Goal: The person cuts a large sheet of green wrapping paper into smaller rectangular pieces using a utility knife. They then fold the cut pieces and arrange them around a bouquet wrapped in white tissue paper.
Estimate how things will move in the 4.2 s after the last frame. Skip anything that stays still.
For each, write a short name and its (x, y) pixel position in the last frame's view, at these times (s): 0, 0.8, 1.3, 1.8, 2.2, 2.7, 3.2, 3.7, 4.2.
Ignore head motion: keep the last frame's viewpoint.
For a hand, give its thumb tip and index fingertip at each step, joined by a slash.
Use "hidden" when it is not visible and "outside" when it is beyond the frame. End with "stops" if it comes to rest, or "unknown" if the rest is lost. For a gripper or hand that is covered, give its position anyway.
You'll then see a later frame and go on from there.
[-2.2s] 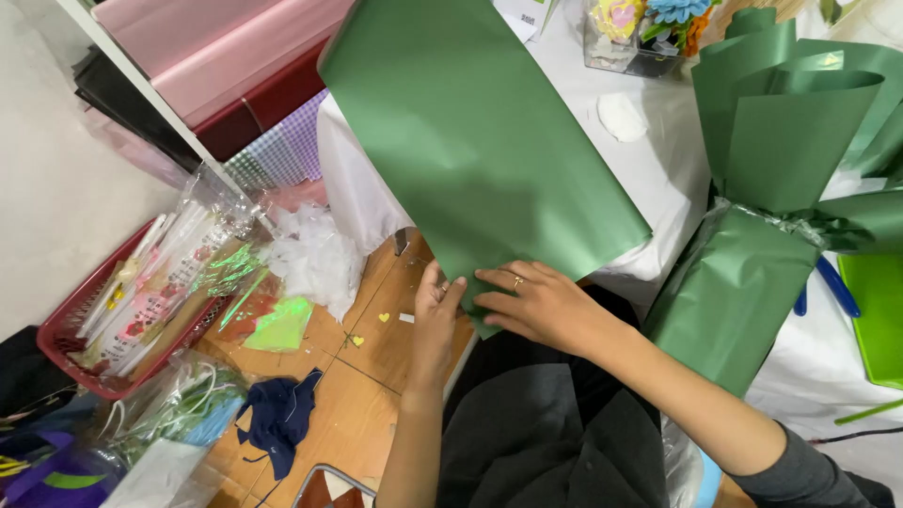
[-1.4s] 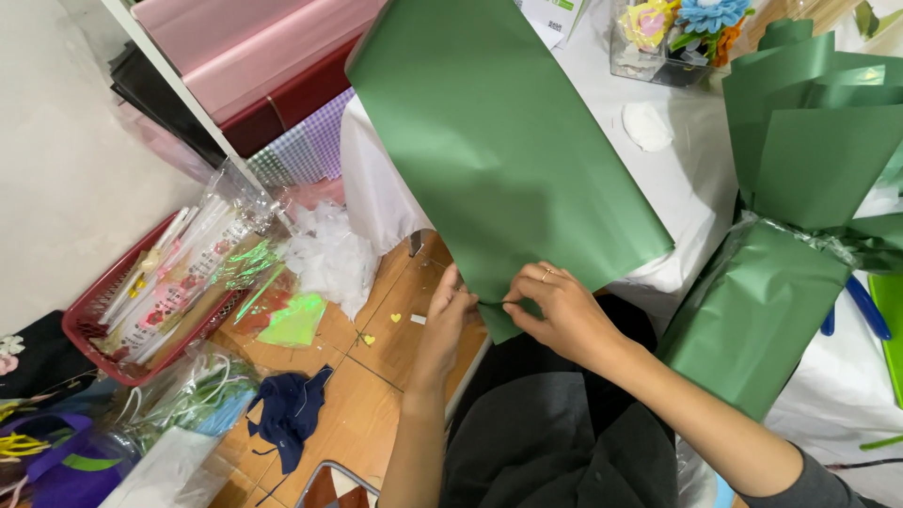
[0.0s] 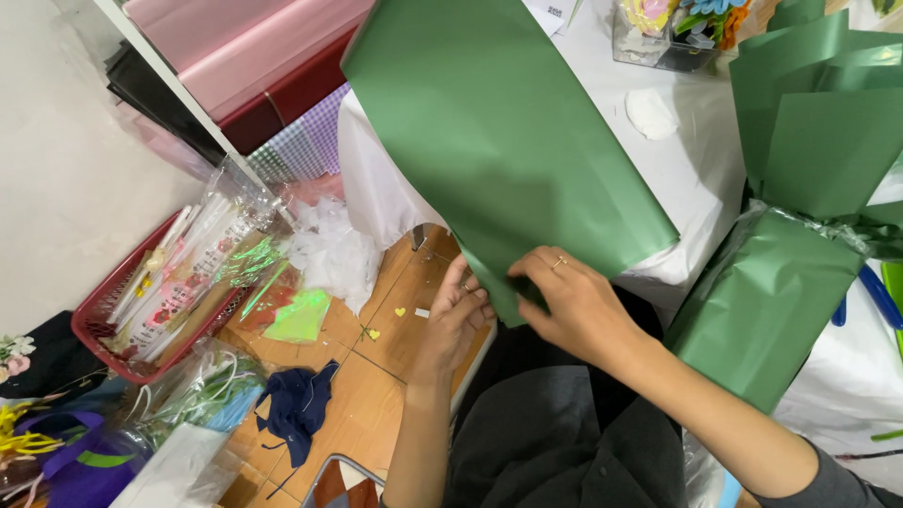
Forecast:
green wrapping paper sheet: (501, 148) (526, 68) (536, 74) (492, 92) (491, 90) (528, 76) (604, 56) (672, 33) (568, 70)
green wrapping paper sheet: hidden (480, 191) (490, 187) (485, 209) (485, 209) (485, 209) (515, 148) (512, 135) (518, 127)
left hand: (485, 294)/(478, 249) (465, 277)/(454, 249) (469, 271)/(422, 234) (507, 247)/(487, 213) (465, 235)/(429, 210) (472, 234)/(460, 189) (618, 209)/(606, 169) (626, 224)/(666, 208) (634, 217)/(634, 208)
right hand: (521, 300)/(513, 274) (705, 123)/(711, 132) (696, 148)/(699, 137) (596, 218)/(610, 214) (596, 212)/(636, 247) (666, 157)/(701, 198) (756, 169)/(771, 192) (899, 46)/(897, 60) (827, 57)/(745, 73)

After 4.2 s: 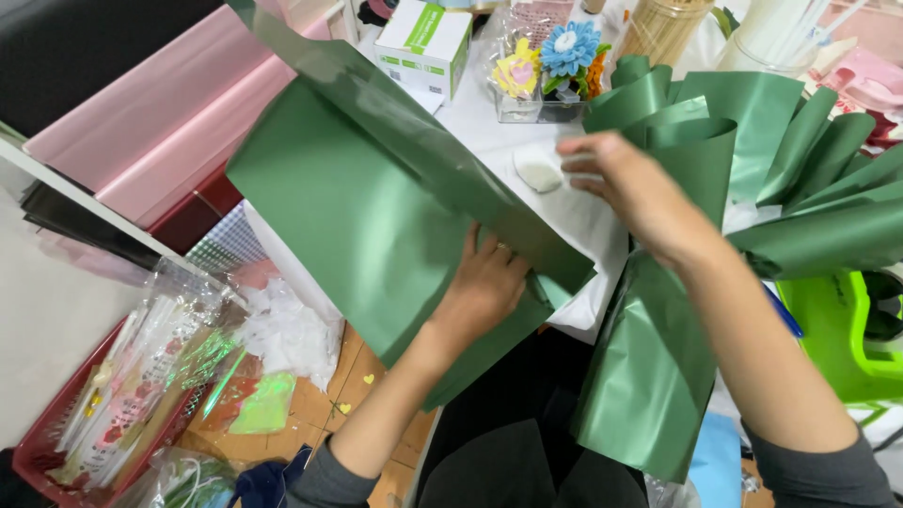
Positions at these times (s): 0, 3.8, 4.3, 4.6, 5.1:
green wrapping paper sheet: (430, 155) hidden hidden hidden (587, 65)
green wrapping paper sheet: (374, 226) (408, 169) (391, 170) (407, 401) (407, 401)
left hand: (522, 277)/(520, 268) (351, 248)/(346, 249) (305, 184)/(254, 202) (413, 224)/(443, 223) (356, 87)/(346, 71)

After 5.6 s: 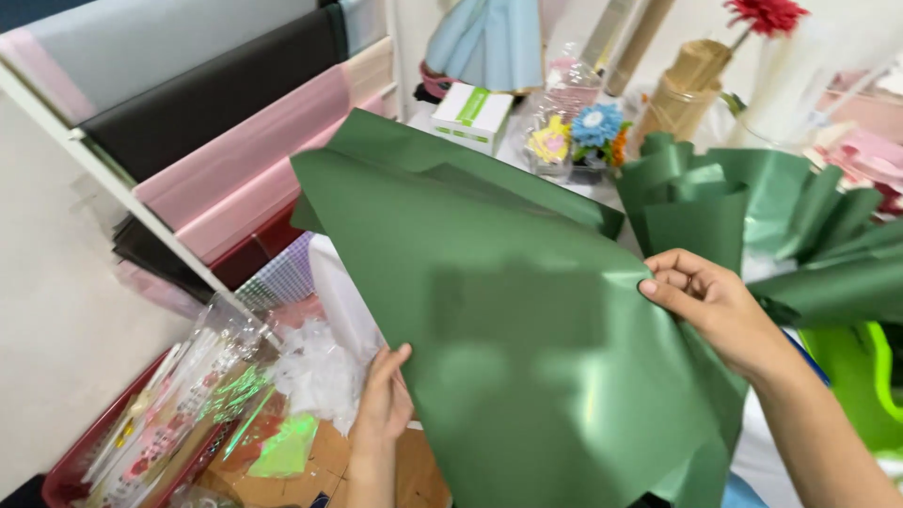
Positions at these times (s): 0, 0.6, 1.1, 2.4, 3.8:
green wrapping paper sheet: (529, 339) (643, 397) (641, 430) (687, 464) outside
left hand: (410, 348)/(391, 338) (553, 426)/(545, 418) outside (486, 321)/(481, 305) (486, 329)/(481, 333)
right hand: (651, 285)/(646, 273) outside outside outside outside

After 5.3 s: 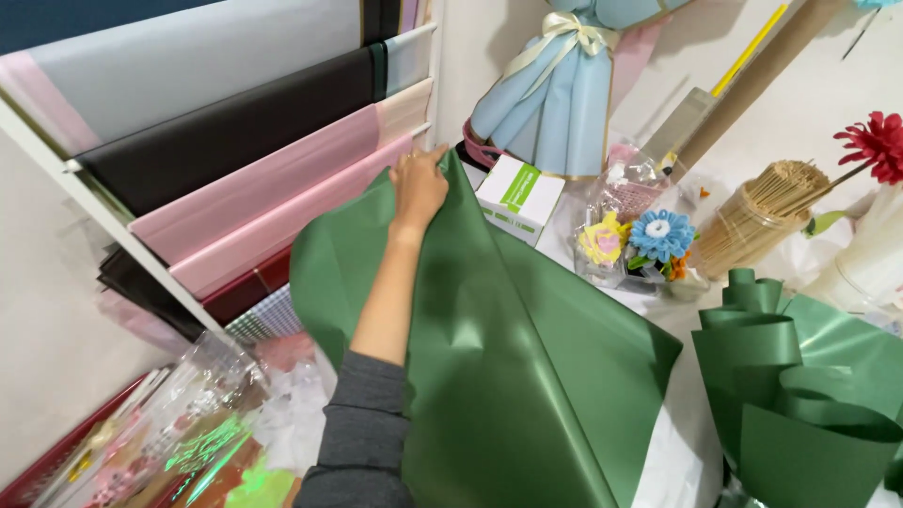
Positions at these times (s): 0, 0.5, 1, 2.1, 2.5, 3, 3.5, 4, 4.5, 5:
green wrapping paper sheet: (473, 367) (457, 383) (465, 379) (495, 418) (489, 385) (474, 364) (475, 360) (492, 362) (488, 369) (491, 374)
green-wrapped bouquet with white tissue: (804, 437) (804, 437) (804, 437) (804, 437) (804, 437) (797, 498) outside outside outside outside
left hand: (435, 173)/(446, 151) (466, 274)/(450, 243) (381, 483)/(341, 475) outside/(393, 476) (433, 447)/(406, 418) (459, 434)/(429, 404) (463, 435)/(431, 406) (492, 431)/(453, 403) (495, 426)/(454, 400) (499, 430)/(459, 405)

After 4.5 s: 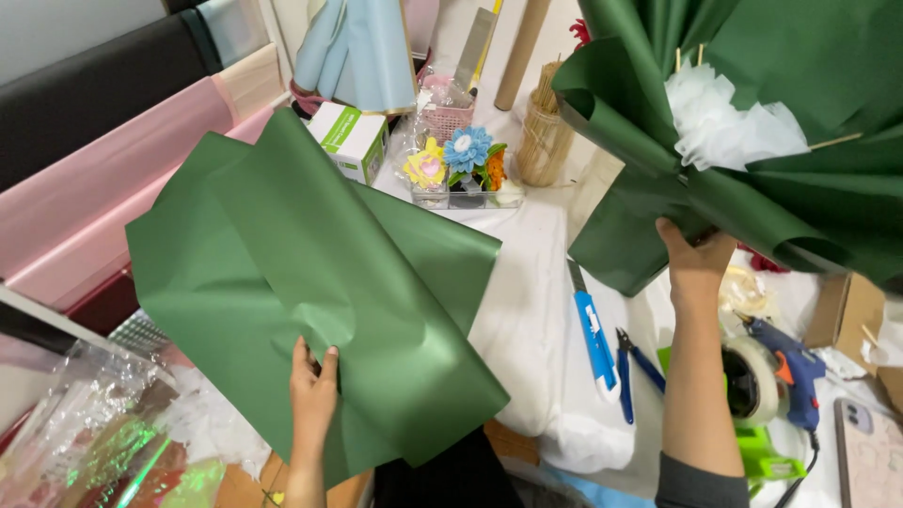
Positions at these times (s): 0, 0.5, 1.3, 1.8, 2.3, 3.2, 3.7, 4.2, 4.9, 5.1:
green wrapping paper sheet: (325, 303) (325, 306) (327, 308) (330, 307) (332, 303) (343, 308) (363, 310) (369, 321) (358, 319) (357, 316)
green-wrapped bouquet with white tissue: (691, 169) (688, 176) (693, 179) (682, 147) (662, 134) (510, 250) stops
left hand: (330, 350)/(300, 338) (332, 352)/(303, 341) (335, 352)/(306, 341) (335, 352)/(307, 342) (334, 353)/(308, 342) (336, 352)/(310, 340) (371, 351)/(348, 333) (368, 358)/(334, 326) (360, 361)/(341, 335) (359, 364)/(363, 326)
right hand: (663, 218)/(707, 196) (669, 212)/(705, 191) (669, 211)/(713, 194) (676, 180)/(699, 157) (666, 176)/(687, 150) (497, 354)/(494, 335) (513, 388)/(512, 346) (521, 407)/(526, 363) (515, 410)/(522, 371) (514, 411)/(521, 372)

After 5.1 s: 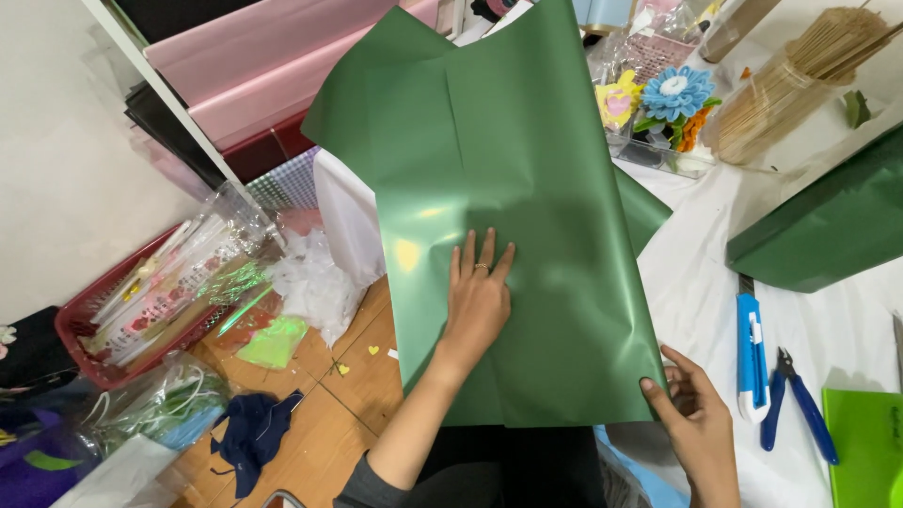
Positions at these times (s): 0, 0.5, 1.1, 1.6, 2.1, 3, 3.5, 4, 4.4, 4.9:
green wrapping paper sheet: (508, 233) (507, 234) (508, 228) (515, 234) (518, 238) (509, 255) (512, 253) (505, 252) (511, 248) (503, 252)
blue utility knife: (751, 349) (751, 349) (751, 349) (751, 349) (723, 347) outside outside (672, 482) (671, 457) (662, 461)
left hand: (494, 280)/(510, 245) (505, 278)/(507, 236) (528, 232)/(511, 200) (536, 233)/(516, 198) (550, 240)/(531, 200) (554, 245)/(530, 202) (556, 247)/(535, 200) (546, 240)/(530, 198) (537, 238)/(547, 204) (543, 244)/(528, 207)
right hand: (647, 382)/(663, 347) (646, 382)/(660, 352) (644, 382)/(656, 352) (727, 349)/(733, 335) (716, 353)/(723, 318) outside/(680, 499) outside (655, 480)/(669, 470) (653, 448)/(674, 399) (648, 453)/(666, 405)

